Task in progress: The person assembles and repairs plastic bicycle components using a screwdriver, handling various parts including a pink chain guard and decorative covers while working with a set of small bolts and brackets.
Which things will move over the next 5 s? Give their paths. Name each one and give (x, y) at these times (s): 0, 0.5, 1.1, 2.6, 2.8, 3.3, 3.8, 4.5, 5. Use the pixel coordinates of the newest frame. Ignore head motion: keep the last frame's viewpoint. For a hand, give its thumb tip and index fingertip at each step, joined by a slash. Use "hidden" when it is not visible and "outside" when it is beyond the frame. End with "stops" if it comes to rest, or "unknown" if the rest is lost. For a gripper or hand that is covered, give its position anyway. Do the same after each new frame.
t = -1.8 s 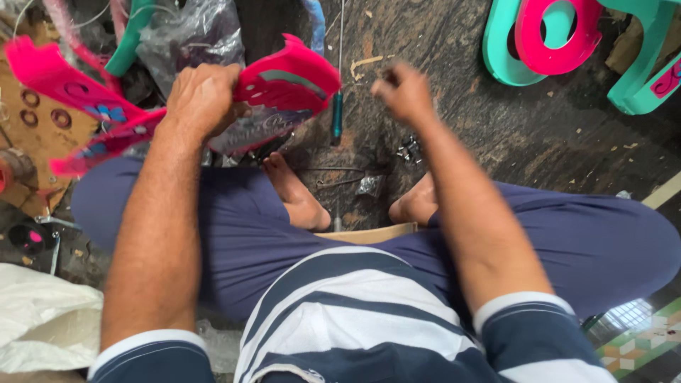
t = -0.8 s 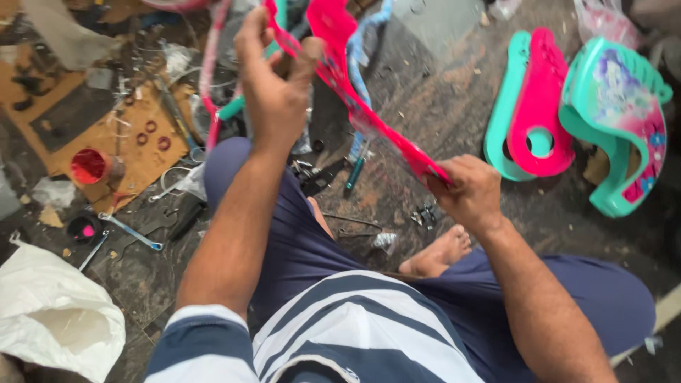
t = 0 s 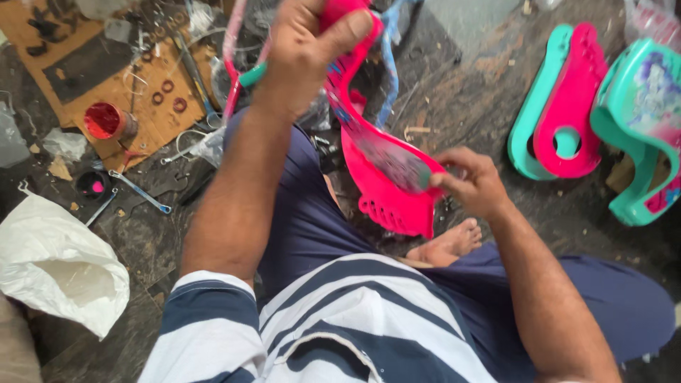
pink printed plastic cover half: (362, 133) (338, 102) (348, 133) (381, 181) (380, 185) (400, 192) (402, 137) (417, 96) (365, 81)
pink printed plastic cover half: (383, 197) (387, 170) (386, 180) (426, 186) (420, 184) (434, 189) (400, 101) (393, 84) (378, 83)
left hand: (365, 21)/(364, 20) (345, 57)/(327, 71) (355, 65)/(355, 77) (402, 109)/(403, 139) (409, 107)/(406, 133) (428, 179)/(421, 171) (419, 127)/(408, 126) (403, 114)/(398, 103) (397, 125)/(384, 124)
right hand: (434, 175)/(435, 163) (416, 187)/(426, 170) (423, 173)/(424, 168) (439, 135)/(437, 148) (440, 134)/(441, 150) (450, 128)/(445, 141) (473, 146)/(479, 143) (434, 216)/(432, 216) (435, 210)/(436, 215)

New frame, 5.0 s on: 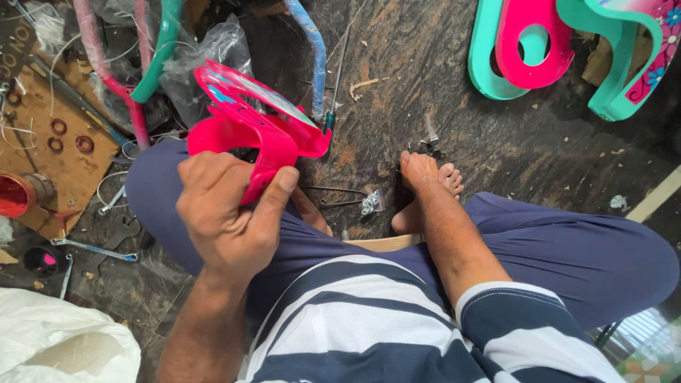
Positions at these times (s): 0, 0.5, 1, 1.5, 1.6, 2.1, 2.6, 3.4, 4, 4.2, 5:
pink printed plastic cover half: (223, 136) (308, 162) (214, 182) (212, 187) (212, 186) (213, 183) (211, 180) (167, 173) (194, 129) (190, 128) (180, 139)
pink printed plastic cover half: (255, 106) (284, 127) (261, 142) (247, 146) (248, 144) (250, 142) (250, 140) (225, 145) (211, 82) (206, 80) (188, 96)
long screwdriver with teal handle: (337, 85) (337, 85) hidden hidden hidden hidden hidden hidden (329, 101) (338, 122) (366, 107)
small silver screw: hidden hidden (337, 197) (306, 189) (309, 188) (301, 194) (302, 192) (255, 176) (257, 172) (256, 163) (244, 159)
left hand: (293, 172)/(276, 178) (286, 170)/(279, 171) (319, 185)/(298, 194) (313, 196)/(301, 189) (314, 196)/(303, 187) (314, 193)/(304, 191) (313, 193)/(301, 191) (268, 177)/(258, 188) (268, 161)/(256, 169) (266, 153)/(253, 167) (253, 150)/(240, 170)
right hand: (406, 161)/(409, 166) (394, 134)/(396, 134) (348, 205)/(339, 188) (321, 195)/(308, 188) (321, 193)/(311, 183) (306, 190)/(304, 188) (306, 192)/(301, 187) (358, 140)/(365, 136) (352, 147)/(349, 142) (363, 147)/(367, 131) (381, 136)/(392, 115)

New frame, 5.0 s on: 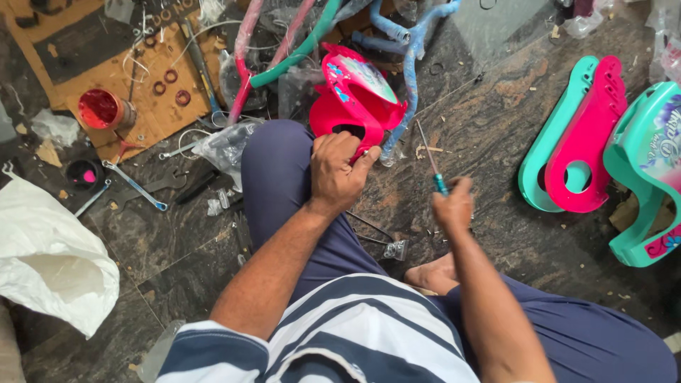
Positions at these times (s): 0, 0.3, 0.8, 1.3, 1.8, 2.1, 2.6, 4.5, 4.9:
pink printed plastic cover half: (328, 115) (324, 112) (322, 114) (321, 115) (325, 112) (327, 110) (331, 108) (352, 112) (353, 113)
pink printed plastic cover half: (356, 87) (355, 86) (352, 89) (351, 90) (355, 90) (359, 89) (360, 88) (386, 87) (386, 87)
long screwdriver with teal handle: (433, 165) (480, 210) (449, 237) (451, 244) (448, 248) (448, 251) (457, 243) (466, 257) (473, 254)
small silver screw: (366, 153) (371, 156) (374, 159) (374, 160) (377, 163) (379, 163) (380, 162) (390, 164) (390, 165)
left hand: (379, 150)/(356, 160) (383, 152)/(360, 160) (383, 156)/(364, 165) (383, 157)/(364, 166) (386, 161)/(368, 169) (386, 162)/(371, 169) (388, 162)/(370, 169) (399, 162)/(381, 169) (400, 162)/(383, 169)
right hand: (436, 193)/(453, 181) (505, 268)/(521, 245) (486, 296)/(499, 272) (481, 299)/(495, 274) (483, 319)/(488, 284) (494, 306)/(485, 291) (502, 306)/(514, 291) (505, 304)/(508, 290) (516, 304)/(514, 281)

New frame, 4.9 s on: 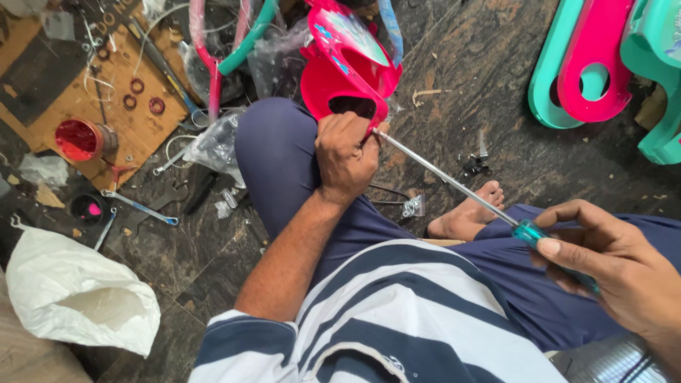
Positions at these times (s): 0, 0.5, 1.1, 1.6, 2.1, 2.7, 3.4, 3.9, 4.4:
pink printed plastic cover half: (320, 83) (318, 84) (316, 89) (313, 113) (365, 131) (401, 223) (388, 201) (394, 203) (348, 75)
pink printed plastic cover half: (349, 45) (345, 50) (341, 48) (325, 57) (413, 69) (457, 205) (438, 188) (438, 173) (407, 78)
long screwdriver with teal handle: (484, 204) (473, 208) (527, 195) (555, 88) outside (635, 130) (530, 101) (546, 115) (456, 139)
left hand: (384, 125)/(368, 137) (385, 128)/(365, 140) (371, 112)/(351, 125) (152, 164)/(162, 160) (124, 164)/(162, 154) (477, 191)/(505, 105) (444, 175)/(447, 145) (448, 149)/(436, 140) (420, 125)/(404, 119)
right hand: (538, 248)/(533, 224) (533, 263)/(539, 240) (529, 253)/(548, 212) (488, 103)/(478, 94) (653, 92)/(632, 64) (480, 172)/(484, 136) (468, 147)/(471, 133) (467, 126)/(466, 112) (401, 180)/(411, 172)

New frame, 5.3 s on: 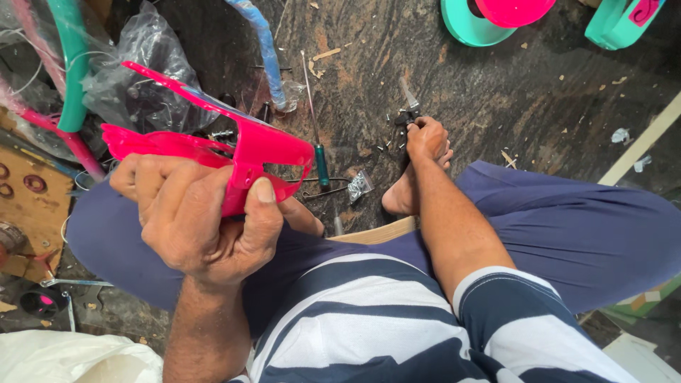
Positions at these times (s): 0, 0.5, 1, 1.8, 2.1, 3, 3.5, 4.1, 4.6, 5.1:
pink printed plastic cover half: (170, 146) (167, 164) (118, 213) (137, 239) (133, 234) (34, 243) (69, 190) (68, 163) (77, 211) (91, 215)
pink printed plastic cover half: (229, 117) (224, 130) (203, 167) (177, 183) (172, 178) (102, 191) (121, 146) (116, 111) (130, 161) (142, 174)
long screwdriver with teal handle: (314, 122) (314, 122) hidden hidden hidden hidden (297, 157) (323, 121) (455, 186) (432, 252)
small silver screw: hidden hidden hidden (283, 194) (279, 199) (197, 222) (169, 202) (184, 189) (227, 203) (242, 213)
left hand: (269, 174)/(247, 175) (260, 186)/(239, 181) (279, 207)/(257, 209) (275, 225)/(257, 226) (279, 221)/(258, 221) (207, 228)/(190, 233) (183, 198)/(167, 204) (194, 185)/(173, 190) (230, 203)/(215, 214) (244, 214)/(228, 224)
right hand: (411, 125)/(417, 121) (417, 112)/(422, 113) (370, 178)/(349, 163) (296, 200)/(285, 189) (286, 206)/(283, 197) (323, 145)/(327, 139) (317, 187)/(300, 162) (323, 154)/(328, 141) (496, 261)/(501, 214) (511, 330)/(498, 306)

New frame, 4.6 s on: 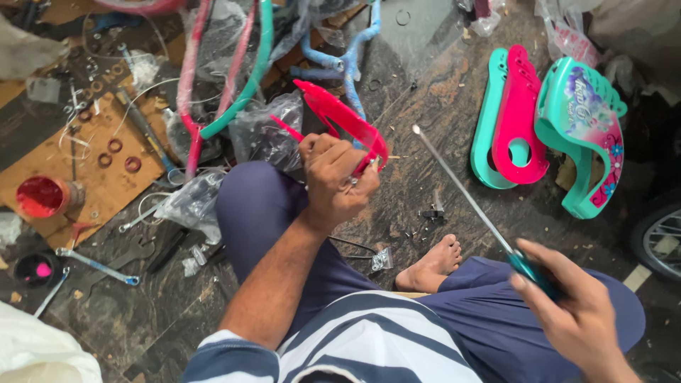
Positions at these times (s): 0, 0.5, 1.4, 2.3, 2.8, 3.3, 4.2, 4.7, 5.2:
pink printed plastic cover half: (292, 132) (289, 140) (294, 139) (305, 139) stops
pink printed plastic cover half: (343, 117) (340, 127) (343, 127) (354, 132) (353, 135) (356, 129) (358, 132) stops
long screwdriver with teal handle: (490, 223) (477, 249) (472, 253) (487, 267) (488, 261) (484, 267) (485, 266) (494, 273) (495, 263)
small silver screw: (373, 162) (375, 174) (381, 176) (388, 182) (386, 182) (384, 180) (385, 183) (387, 179) (387, 176)
left hand: (372, 164)/(364, 165) (373, 176)/(363, 177) (377, 181)/(369, 179) (387, 187)/(379, 181) (382, 187)/(376, 182) (383, 188)/(375, 182) (384, 189)/(375, 186) (387, 185)/(379, 180) (386, 183)/(382, 169)
right hand: (514, 281)/(520, 244) (528, 318)/(526, 279) (529, 319)/(522, 285) (536, 324)/(538, 289) (550, 326)/(543, 301) (531, 325)/(528, 293) (537, 326)/(541, 297) (541, 326)/(543, 294) (556, 324)/(543, 294)

